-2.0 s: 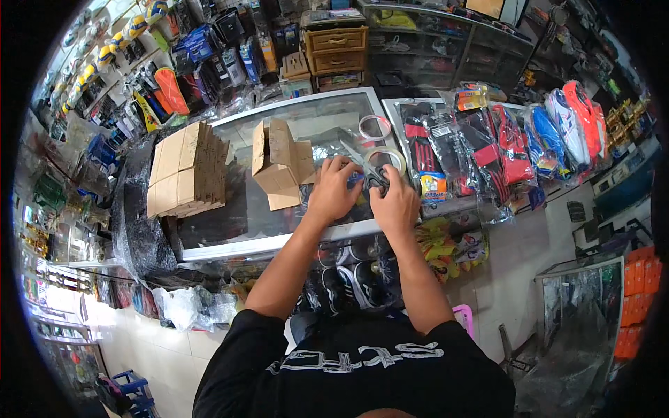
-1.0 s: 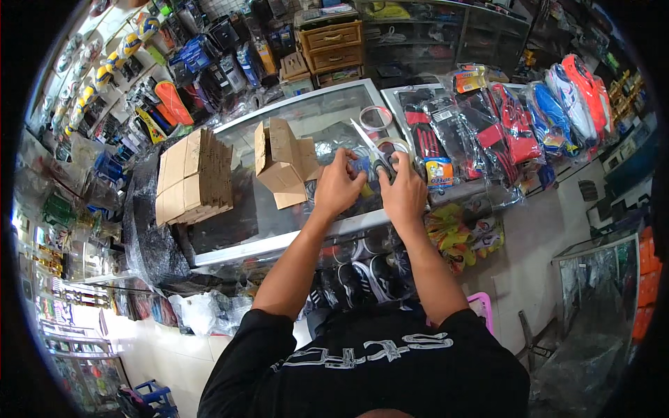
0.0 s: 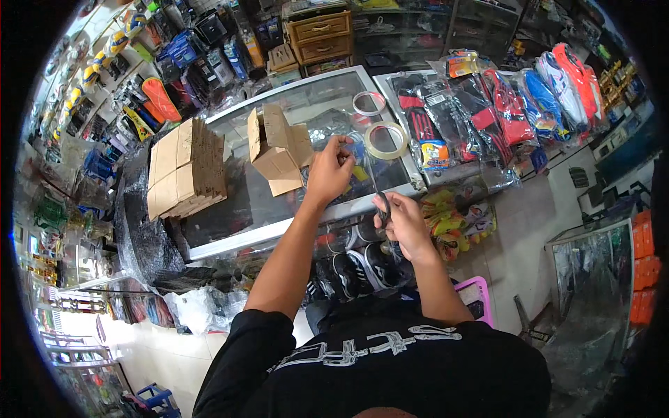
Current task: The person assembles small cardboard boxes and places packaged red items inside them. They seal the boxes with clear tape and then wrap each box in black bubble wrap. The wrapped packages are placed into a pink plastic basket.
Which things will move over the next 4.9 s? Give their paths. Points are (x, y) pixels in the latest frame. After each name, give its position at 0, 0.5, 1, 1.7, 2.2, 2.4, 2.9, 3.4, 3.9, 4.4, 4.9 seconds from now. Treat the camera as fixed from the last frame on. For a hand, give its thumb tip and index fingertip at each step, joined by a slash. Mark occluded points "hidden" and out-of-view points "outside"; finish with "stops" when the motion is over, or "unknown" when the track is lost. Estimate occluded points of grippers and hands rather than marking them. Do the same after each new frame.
black-handled scissors: (377, 195) (366, 193) (365, 194) (389, 137) (384, 141) stops
left hand: (350, 159)/(347, 142) (350, 158)/(346, 141) (350, 157)/(345, 134) (347, 157)/(343, 135) (350, 160)/(344, 137) (353, 161)/(347, 139) (321, 164)/(304, 142) (263, 155)/(256, 136) (274, 152)/(275, 126) (280, 157)/(273, 125) (274, 151)/(274, 120)
right hand: (374, 196)/(373, 202) (364, 190)/(361, 201) (365, 188)/(358, 200) (380, 156)/(390, 142) (381, 156)/(391, 149) (387, 156)/(395, 147) (333, 156)/(340, 146) (281, 171)/(282, 140) stops

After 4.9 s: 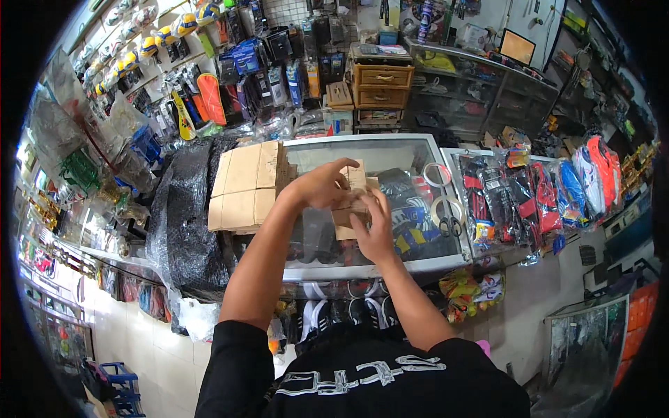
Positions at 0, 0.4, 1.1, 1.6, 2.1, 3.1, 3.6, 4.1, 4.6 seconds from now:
small cardboard box: (355, 194) (349, 195) (347, 194) (349, 193) (349, 192) (351, 194) (365, 202) (377, 209) (358, 205)
left hand: (348, 198)/(351, 168) (349, 201)/(355, 174) (338, 205)/(333, 195) (340, 210)/(342, 203) (343, 211)/(345, 202) (350, 214)/(337, 201) (327, 199)/(338, 202) (344, 211)/(340, 206) (344, 221)/(342, 205)
right hand: (352, 217)/(358, 196) (353, 207)/(355, 199) (356, 197)/(357, 199) (356, 200)/(360, 200) (359, 204)/(367, 194) (375, 214)/(381, 203) (394, 215)/(393, 199) (399, 212)/(411, 202) (377, 219)/(380, 204)

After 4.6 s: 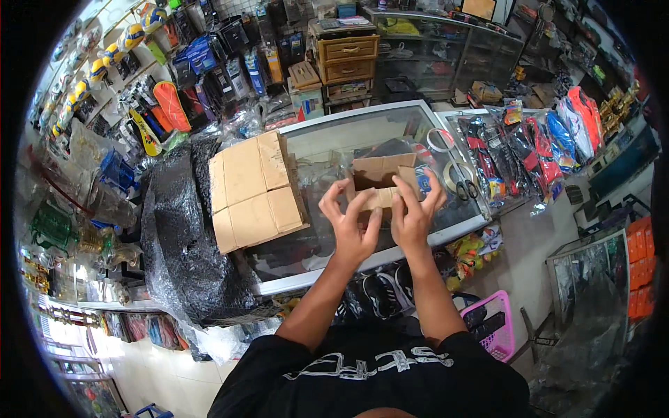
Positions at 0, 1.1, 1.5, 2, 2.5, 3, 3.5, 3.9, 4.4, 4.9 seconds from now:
packaged red and black gloves: (522, 160) (522, 160) (522, 160) (522, 160) (522, 160) (522, 160) (522, 163) (522, 161) (513, 172) (442, 209)
left hand: (368, 204)/(362, 188) (381, 211)/(361, 198) (375, 209)/(361, 192) (366, 203)/(357, 184) (433, 227)/(439, 225) (508, 202)/(513, 183) (519, 204)/(528, 181) (508, 195)/(520, 180) (508, 181)/(505, 161) (433, 211)/(430, 190)
right hand: (398, 195)/(399, 179) (429, 184)/(428, 181) (430, 186)/(422, 176) (414, 184)/(415, 172) (451, 193)/(449, 176) (531, 195)/(544, 187) (531, 190)/(537, 185) (529, 202)/(535, 190) (527, 197)/(541, 161) (465, 194)/(437, 190)

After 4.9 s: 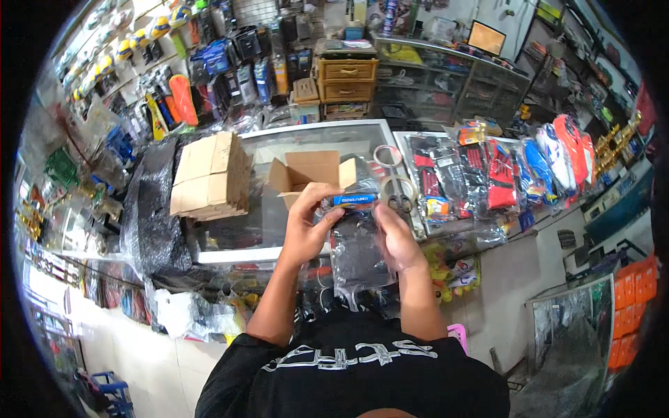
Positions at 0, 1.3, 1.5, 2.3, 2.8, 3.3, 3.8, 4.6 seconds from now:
packaged red and black gloves: (356, 214) (276, 220) (286, 213) (307, 174) (311, 183) (312, 179) (316, 179) (317, 176)
left hand: (342, 212)/(340, 192) (261, 218)/(271, 206) (276, 221)/(272, 196) (301, 192)/(293, 152) (308, 202)/(296, 171) (309, 202)/(305, 182) (299, 191)/(276, 165) (306, 198)/(298, 172)
right hand: (381, 202)/(357, 196) (283, 241)/(272, 212) (286, 229)/(293, 190) (312, 191)/(312, 160) (316, 190)/(323, 169) (322, 184)/(325, 178) (341, 189)/(366, 166) (323, 200)/(335, 175)

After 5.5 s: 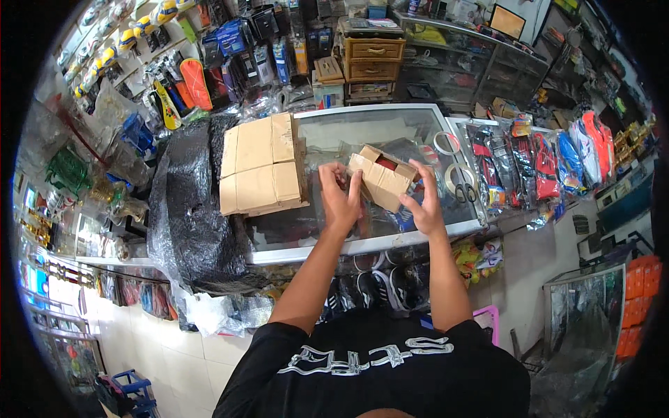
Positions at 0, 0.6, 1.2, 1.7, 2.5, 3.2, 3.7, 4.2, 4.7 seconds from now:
small cardboard box: (383, 178) (382, 170) (388, 162) (383, 169) stops
black-handled scissors: (462, 185) (462, 185) (462, 185) (462, 185) (450, 186) (451, 180) (450, 183) (467, 191) (454, 223)
left hand: (359, 173)/(344, 168) (386, 192)/(376, 170) (391, 191)/(387, 173) (396, 203)/(398, 194) (433, 197)/(432, 191) (432, 190)/(429, 184) (433, 194)/(423, 184) (424, 189)/(417, 176) (421, 189)/(417, 174)
right hand: (400, 197)/(412, 161) (388, 206)/(400, 177) (394, 197)/(399, 174) (425, 194)/(426, 180) (452, 201)/(459, 180) (452, 196)/(461, 176) (449, 198)/(461, 179) (457, 206)/(469, 188) (447, 224)/(441, 229)

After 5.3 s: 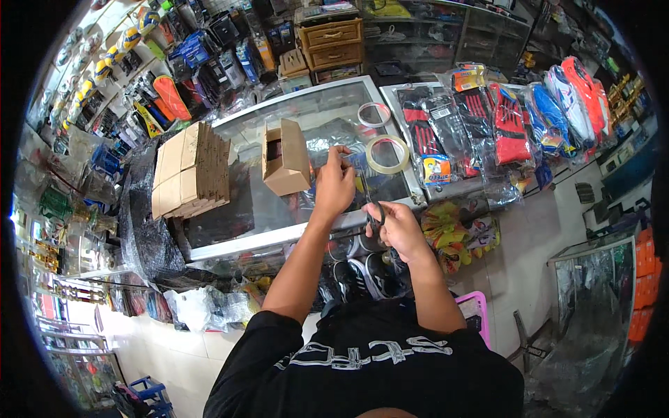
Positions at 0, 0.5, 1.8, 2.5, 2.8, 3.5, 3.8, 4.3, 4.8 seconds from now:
black-handled scissors: (371, 207) (382, 186) hidden (378, 161) stops
left hand: (350, 168)/(345, 153) (347, 163)/(343, 148) (348, 170)/(347, 157) (274, 178)/(263, 173) (290, 177)/(278, 166) (299, 182)/(288, 170) (301, 181)/(294, 174) (301, 181)/(296, 171) (301, 182)/(298, 169)
right hand: (367, 206)/(365, 218) (377, 201)/(382, 190) (363, 163)/(363, 160) (307, 159)/(305, 154) (302, 169)/(299, 160) (309, 175)/(307, 164) (310, 176)/(306, 166) (310, 174)/(308, 165) (308, 175)/(311, 156)

